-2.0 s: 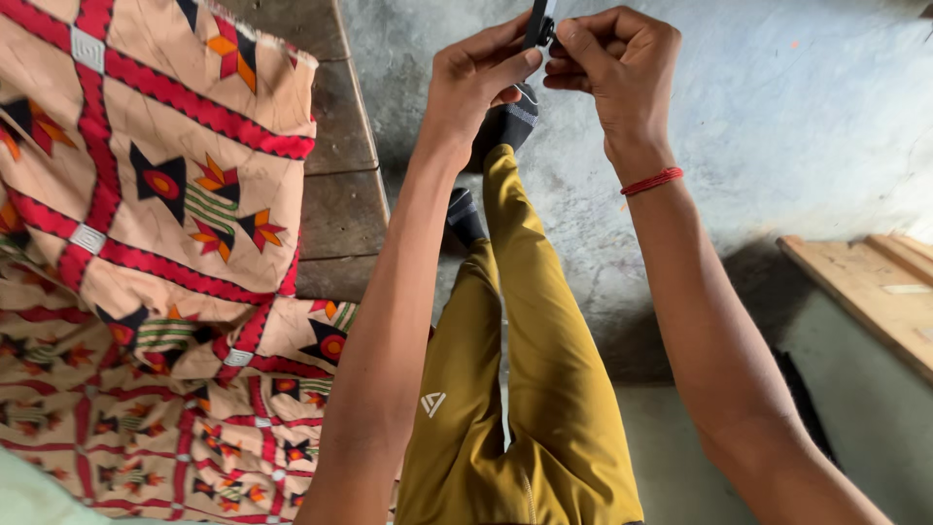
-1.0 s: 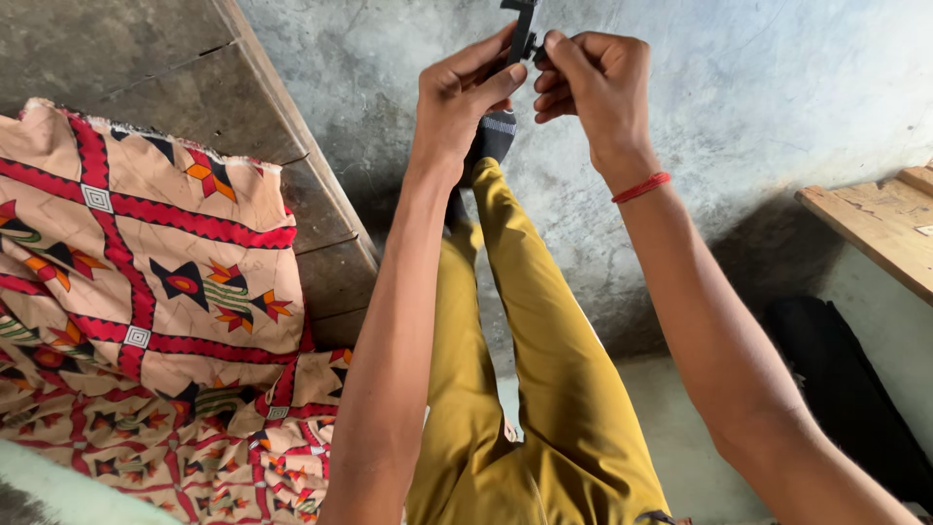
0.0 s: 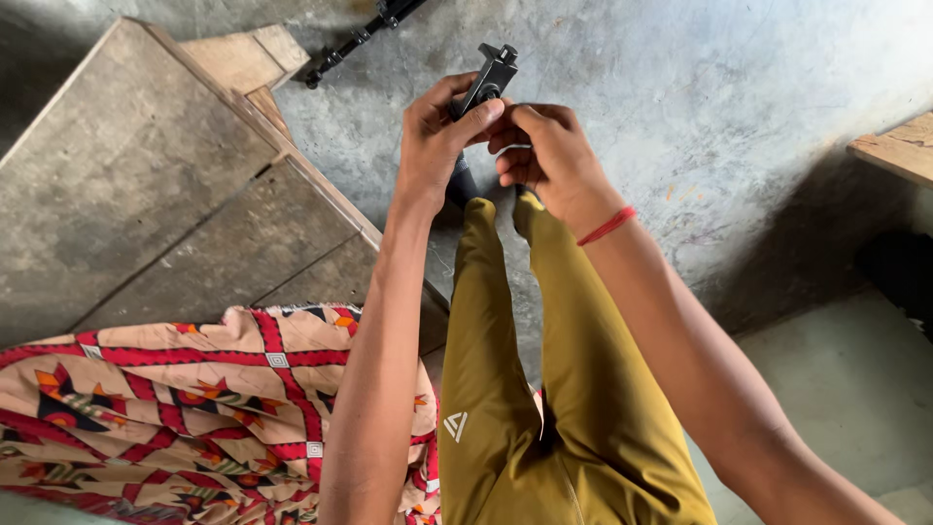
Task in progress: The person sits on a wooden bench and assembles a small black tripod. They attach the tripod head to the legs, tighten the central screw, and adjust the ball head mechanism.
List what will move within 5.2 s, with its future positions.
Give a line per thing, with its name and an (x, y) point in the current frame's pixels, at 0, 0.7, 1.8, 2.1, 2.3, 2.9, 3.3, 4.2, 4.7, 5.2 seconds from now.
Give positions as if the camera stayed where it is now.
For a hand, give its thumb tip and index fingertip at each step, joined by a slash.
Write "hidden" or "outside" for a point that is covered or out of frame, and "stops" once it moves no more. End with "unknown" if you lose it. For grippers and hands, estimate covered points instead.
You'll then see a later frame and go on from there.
black phone holder clamp: (488, 83) (489, 7) outside (520, 16) (499, 51) (486, 39) (501, 52) outside outside outside
left hand: (492, 103)/(489, 80) (490, 27)/(497, 33) outside outside/(498, 24) (501, 25)/(489, 51) (493, 31)/(487, 50) (500, 40)/(495, 60) outside outside outside
right hand: (514, 108)/(497, 121) (512, 38)/outside outside (510, 40)/(522, 48) (501, 70)/(513, 44) (495, 70)/(514, 66) (495, 79)/(513, 84) outside outside outside

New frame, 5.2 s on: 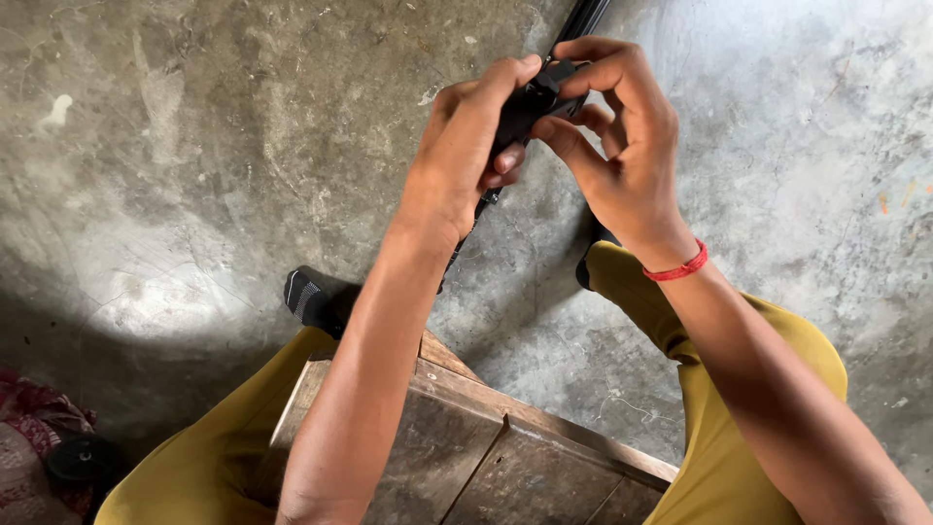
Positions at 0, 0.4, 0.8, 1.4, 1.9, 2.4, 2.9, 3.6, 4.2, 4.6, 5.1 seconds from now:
black phone holder clamp: (531, 105) (523, 104) (537, 97) (547, 99) (553, 106) (562, 101) (554, 93) (521, 104) (527, 83) (518, 66) (542, 78)
black folded tripod with ball head: (488, 197) (488, 197) (488, 197) (488, 197) (488, 197) (488, 197) (488, 197) hidden hidden (569, 30) (549, 119)
small black thumb screw: hidden hidden (553, 113) (563, 119) (566, 129) (568, 121) (569, 111) hidden hidden hidden hidden
left hand: (525, 59)/(525, 115) (495, 72)/(517, 110) (520, 106)/(540, 83) (538, 122)/(542, 82) (549, 135)/(547, 101) (551, 123)/(554, 84) (549, 123)/(536, 61) (528, 110)/(502, 81) (507, 113)/(503, 61) (493, 103)/(488, 44) (532, 106)/(524, 60)
right hand: (539, 120)/(566, 97) (537, 122)/(561, 100) (550, 122)/(571, 114) (572, 101)/(557, 140) (576, 114)/(581, 146) (585, 108)/(571, 132) (562, 119)/(555, 131) (505, 223)/(498, 204) (435, 260)/(433, 244) (438, 263)/(437, 249) (454, 254)/(457, 244)

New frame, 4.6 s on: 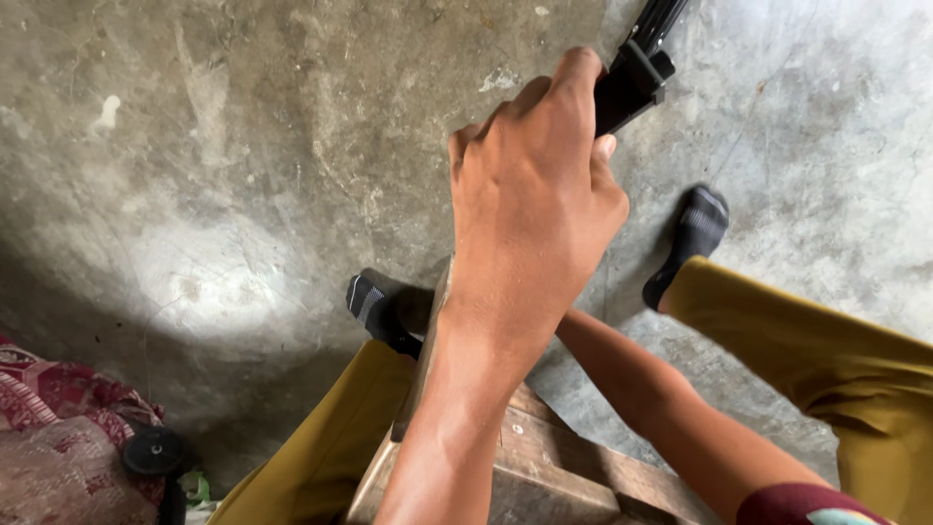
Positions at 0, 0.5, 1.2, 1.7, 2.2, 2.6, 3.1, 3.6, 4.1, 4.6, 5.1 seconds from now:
black phone holder clamp: (624, 90) (655, 104) outside outside outside outside outside outside outside outside outside
black folded tripod with ball head: (656, 22) (627, 129) outside outside outside outside outside outside outside outside outside
left hand: (585, 135)/(586, 63) (635, 139)/(632, 81) (879, 366)/outside outside outside outside outside outside outside outside outside
right hand: (490, 278)/(489, 263) (510, 276)/(513, 265) outside outside outside outside outside outside outside outside outside

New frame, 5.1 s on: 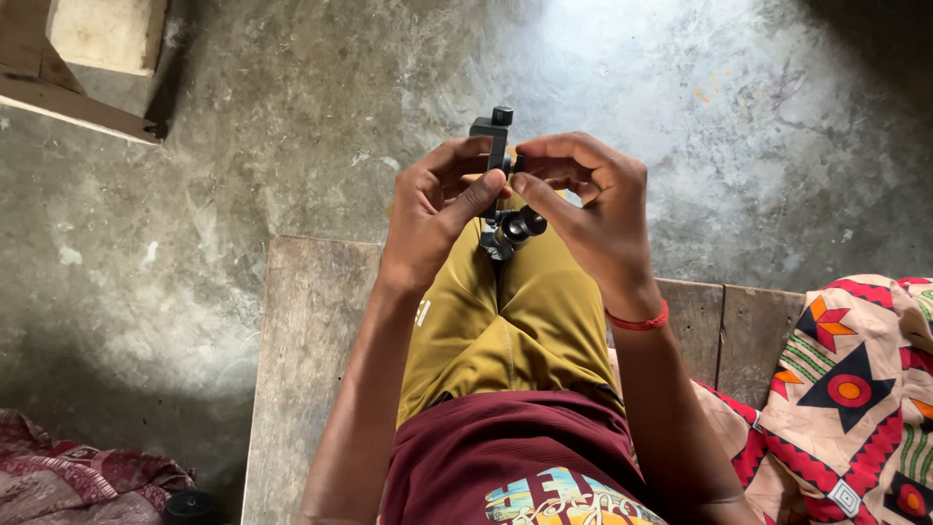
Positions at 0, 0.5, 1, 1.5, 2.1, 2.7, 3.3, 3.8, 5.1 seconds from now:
black phone holder clamp: (496, 153) (501, 152) (510, 137) (505, 138) (505, 137) (507, 145) (496, 164) (497, 172) (486, 171)
small black thumb screw: (519, 165) (524, 158) (532, 151) (525, 151) (528, 146) (530, 157) (522, 183) (518, 197) hidden
left hand: (496, 177)/(497, 150) (505, 164)/(505, 144) (513, 155)/(514, 136) (507, 149)/(507, 127) (508, 154)/(505, 123) (510, 165)/(505, 130) (507, 176)/(507, 145) (504, 196)/(498, 160) (483, 178)/(495, 156)
right hand: (520, 177)/(525, 150) (523, 170)/(525, 144) (549, 150)/(547, 146) (575, 172)/(537, 153) (575, 189)/(530, 166) (557, 173)/(533, 148) (556, 151)/(538, 135) (554, 179)/(531, 180) (566, 158)/(565, 158)

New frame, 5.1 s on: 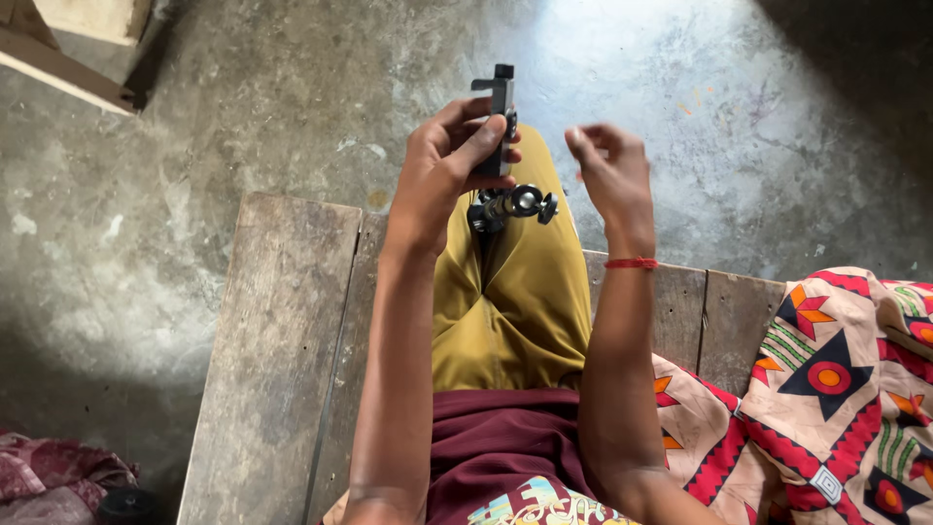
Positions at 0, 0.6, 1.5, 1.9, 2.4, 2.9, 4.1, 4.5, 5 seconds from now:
black phone holder clamp: (500, 120) (512, 128) (487, 131) (485, 134) (471, 111) (450, 109) (431, 104) stops
black folded tripod with ball head: (503, 207) (506, 209) (495, 201) (487, 191) (481, 178) (468, 166) (463, 164) (466, 169) (469, 170)
left hand: (498, 122)/(508, 110) (510, 135)/(514, 111) (482, 139)/(489, 116) (481, 154)/(488, 124) (465, 124)/(470, 103) (444, 113)/(452, 103) (428, 112)/(426, 93) (432, 119)/(424, 86) (403, 115)/(437, 83)
right hand: (566, 134)/(565, 138) (534, 237)/(536, 209) (516, 194)/(517, 171) (509, 169)/(506, 157) (490, 147)/(487, 134) (467, 141)/(467, 134) (452, 125)/(450, 112) stops

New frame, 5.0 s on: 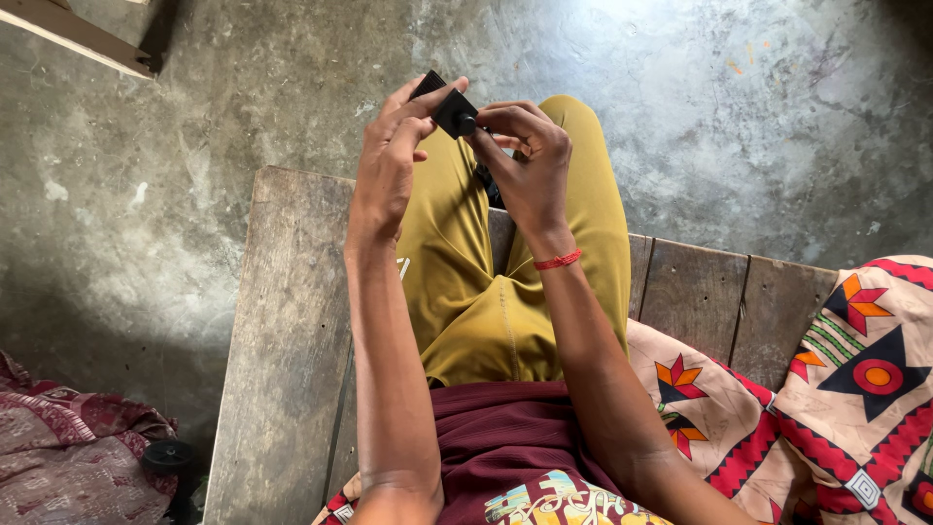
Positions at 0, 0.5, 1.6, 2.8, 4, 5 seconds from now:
black phone holder clamp: (445, 105) (442, 104) (452, 121) (448, 130) (451, 139) (454, 126)
black folded tripod with ball head: (488, 175) (484, 167) (483, 162) (487, 165) (489, 192) (494, 200)
left hand: (417, 121)/(454, 82) (460, 127)/(452, 90) (449, 142)/(465, 85) (410, 150)/(463, 136) (405, 103)/(468, 118) (482, 127)/(463, 121)
right hand: (473, 127)/(473, 114) (487, 131)/(476, 120) (488, 129)/(480, 146) stops

